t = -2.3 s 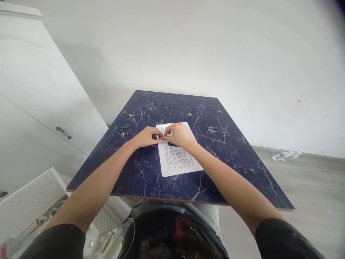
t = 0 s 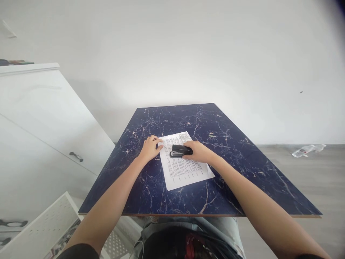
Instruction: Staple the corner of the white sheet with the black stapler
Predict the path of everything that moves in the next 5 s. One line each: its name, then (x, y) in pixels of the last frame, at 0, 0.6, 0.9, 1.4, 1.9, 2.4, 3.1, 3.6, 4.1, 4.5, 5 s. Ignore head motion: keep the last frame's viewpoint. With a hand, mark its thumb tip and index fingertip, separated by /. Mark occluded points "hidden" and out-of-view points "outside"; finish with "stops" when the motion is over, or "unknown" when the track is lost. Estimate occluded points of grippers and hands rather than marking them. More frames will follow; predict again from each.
black stapler with orange button: (181, 151) (186, 157) (200, 158) (208, 163) (208, 163) (208, 163) (168, 160) (142, 161) (192, 165) (200, 164) (193, 162)
white printed sheet: (183, 160) (183, 160) (195, 159) (200, 163) (200, 163) (200, 163) (161, 161) (136, 162) (185, 165) (193, 163) (186, 161)
left hand: (162, 146)/(163, 143) (165, 147)/(166, 142) (165, 146)/(167, 139) (174, 153)/(180, 147) (175, 156)/(181, 152) (175, 154)/(181, 151) (69, 146)/(81, 154) (60, 146)/(74, 154) (69, 141)/(79, 152) (153, 123)/(149, 136) (171, 147)/(173, 144)
right hand: (184, 156)/(188, 154) (193, 165)/(193, 162) (206, 166)/(205, 161) (208, 139)/(207, 140) (204, 131)/(201, 130) (189, 139)/(187, 134) (156, 141)/(155, 134) (135, 145)/(131, 137) (177, 150)/(169, 145) (181, 149)/(172, 145) (185, 147)/(185, 151)

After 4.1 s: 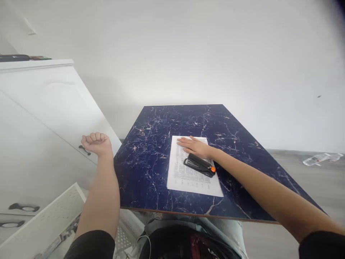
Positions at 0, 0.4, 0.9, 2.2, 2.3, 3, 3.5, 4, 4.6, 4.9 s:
black stapler with orange button: (200, 165) (207, 164) (201, 162) (222, 141) (221, 140) (185, 153) (189, 153) (188, 154) (191, 140) (192, 141)
white printed sheet: (192, 164) (200, 163) (194, 161) (185, 156) stops
left hand: (82, 134)/(90, 145) (162, 121)/(158, 133) (179, 146)/(180, 143) (177, 142)/(179, 140) (176, 142)/(178, 139) (176, 145)/(178, 141) (174, 160)/(182, 144) (175, 163)/(183, 147) (169, 128)/(182, 136) (174, 132)/(183, 137)
right hand: (185, 149)/(176, 144) (188, 148)/(180, 144) (193, 146)/(193, 150) (216, 140)/(220, 141) (216, 140)/(221, 142) (182, 156)/(178, 148) (198, 150)/(190, 149) (193, 159)/(189, 151) (203, 145)/(192, 143) (201, 147)/(190, 144)

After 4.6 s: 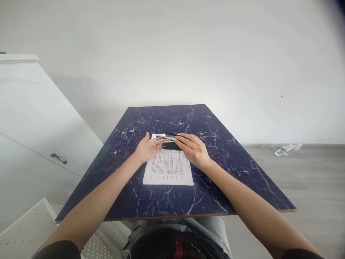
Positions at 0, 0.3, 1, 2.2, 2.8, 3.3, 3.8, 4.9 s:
black stapler with orange button: (172, 141) (173, 142) (174, 151) (172, 154) stops
small strip of staples: hidden hidden (152, 133) (195, 140) (196, 140) (198, 139) hidden hidden
left hand: (150, 130)/(164, 137) (156, 133)/(165, 138) (148, 133)/(153, 137) unknown
right hand: (182, 146)/(172, 144) (181, 148)/(171, 145) (177, 158)/(177, 153) (197, 138)/(197, 138) (197, 139)/(196, 139) (202, 138)/(198, 137) (200, 136)/(198, 129) (176, 147)/(173, 143)

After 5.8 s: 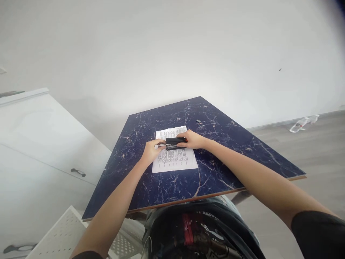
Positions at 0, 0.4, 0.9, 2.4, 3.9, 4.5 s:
black stapler with orange button: (176, 143) (176, 143) (176, 143) (197, 128) (196, 139) (191, 141)
left hand: (164, 146)/(166, 144) (166, 147)/(164, 142) (166, 148)/(165, 147) (160, 145)/(155, 140) (151, 136)/(153, 134) (155, 139)/(159, 135)
right hand: (178, 146)/(178, 144) (178, 145)/(178, 144) (178, 145)/(178, 144) (195, 129)/(191, 124) (184, 131)/(198, 133) (179, 134)/(192, 136)

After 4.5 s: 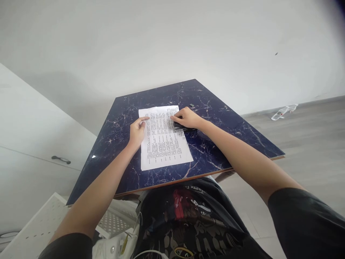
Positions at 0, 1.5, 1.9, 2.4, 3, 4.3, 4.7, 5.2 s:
black stapler with orange button: (183, 125) (177, 127) (177, 127) (177, 128) (176, 130) (190, 123) (193, 121) (194, 121)
left hand: (145, 123)/(149, 119) (145, 123)/(149, 120) (145, 123)/(150, 120) (145, 124)/(150, 120) (145, 124)/(150, 120) (143, 125)/(149, 121) (146, 129)/(147, 125) (148, 129)/(151, 128)
right hand: (171, 118)/(184, 119) (166, 123)/(179, 126) (166, 123)/(179, 126) (166, 124)/(177, 130) (166, 126)/(175, 130) (179, 111)/(186, 118) (180, 110)/(190, 119) (189, 126)/(190, 123)

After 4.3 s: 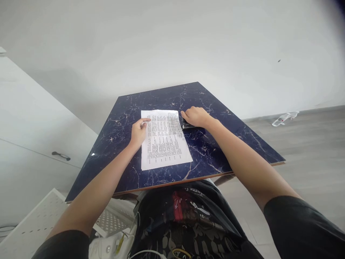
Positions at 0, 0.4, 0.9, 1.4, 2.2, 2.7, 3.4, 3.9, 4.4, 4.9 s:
black stapler with orange button: (191, 124) (195, 123) (195, 123) (192, 117) (166, 133) (186, 131) (200, 130) (161, 133) (131, 142) (153, 139)
white printed sheet: (163, 139) (165, 142) (165, 142) (165, 142) (165, 142) (185, 142) (199, 139) (162, 144) (129, 155) (152, 149)
left hand: (145, 125)/(150, 121) (147, 129)/(149, 125) (149, 129)/(152, 128) (151, 131)/(153, 129) (145, 126)/(150, 125) (144, 127)/(150, 126) (132, 125)/(137, 121) (101, 127)/(101, 124) (89, 128)/(88, 129) unknown
right hand: (181, 112)/(187, 120) (183, 112)/(192, 121) (191, 128)/(192, 125) (191, 122)/(191, 118) (170, 125)/(163, 125) (195, 134)/(183, 127) (187, 116)/(186, 110) (148, 123)/(151, 116) (125, 127)/(125, 121) (156, 134)/(150, 129)

